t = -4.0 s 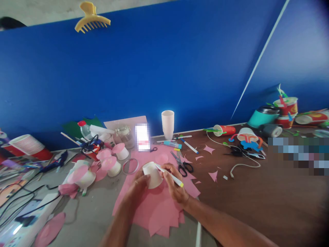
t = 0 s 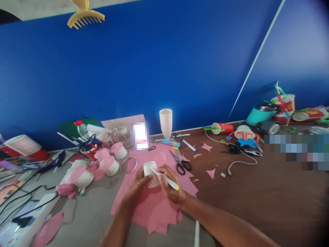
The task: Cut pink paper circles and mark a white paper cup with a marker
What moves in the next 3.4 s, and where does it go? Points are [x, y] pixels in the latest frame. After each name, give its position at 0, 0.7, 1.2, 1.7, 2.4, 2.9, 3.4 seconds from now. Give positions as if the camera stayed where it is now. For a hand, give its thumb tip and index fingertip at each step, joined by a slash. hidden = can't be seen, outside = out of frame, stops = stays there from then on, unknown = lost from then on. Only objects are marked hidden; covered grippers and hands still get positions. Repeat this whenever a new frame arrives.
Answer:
right hand: [159, 174]/[155, 175] [160, 169]/[157, 172] [161, 167]/[158, 171] [158, 176]/[154, 176] [157, 176]/[154, 176] [160, 170]/[157, 172] [159, 172]/[155, 175]

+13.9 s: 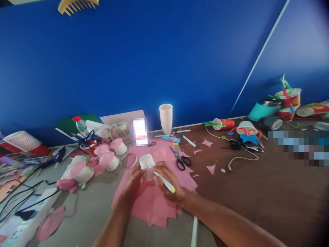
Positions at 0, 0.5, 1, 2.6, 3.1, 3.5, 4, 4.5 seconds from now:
short white paper cup: hidden [147, 166] [148, 166] [146, 162] [146, 161] [147, 160] stops
white marker with yellow end: [163, 180] [164, 177] [165, 178] [154, 183] [156, 179] [164, 179] [164, 175] [165, 173]
right hand: [156, 176]/[148, 171] [157, 173]/[151, 169] [157, 173]/[150, 169] [151, 182]/[141, 170] [153, 180]/[145, 163] [157, 180]/[152, 164] [159, 173]/[154, 168] [160, 171]/[155, 167]

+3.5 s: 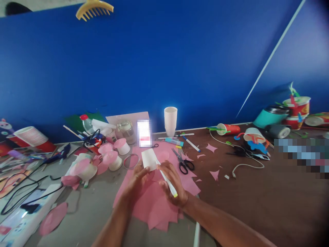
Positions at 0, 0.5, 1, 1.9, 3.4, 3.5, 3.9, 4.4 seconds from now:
white marker with yellow end: [167, 180] [168, 177] [168, 175] [169, 175] [170, 174] [170, 174] stops
right hand: [160, 181]/[156, 165] [162, 174]/[157, 169] [163, 173]/[158, 168] [163, 172]/[159, 168] [164, 171]/[161, 169] [164, 170]/[161, 169] [163, 171]/[160, 168] [164, 166]/[162, 167]

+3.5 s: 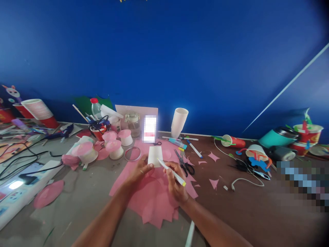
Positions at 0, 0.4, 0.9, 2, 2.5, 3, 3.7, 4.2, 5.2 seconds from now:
short white paper cup: [155, 156] [156, 157] [155, 156] [155, 155] [150, 152] [149, 150] [152, 157] stops
white marker with yellow end: [173, 173] [172, 172] [174, 171] [175, 167] [174, 169] [168, 167] [170, 163] [177, 157] [190, 146]
left hand: [154, 164]/[157, 155] [154, 165]/[157, 156] [154, 164]/[157, 152] [151, 161]/[156, 152] [146, 157]/[148, 155] [148, 156]/[148, 149] [153, 165]/[150, 157] [151, 166]/[153, 158] [151, 163]/[148, 150]
right hand: [168, 169]/[164, 167] [167, 169]/[162, 166] [168, 165]/[165, 165] [171, 161]/[168, 163] [171, 162]/[167, 167] [162, 166]/[160, 158] [163, 166]/[167, 151] unknown

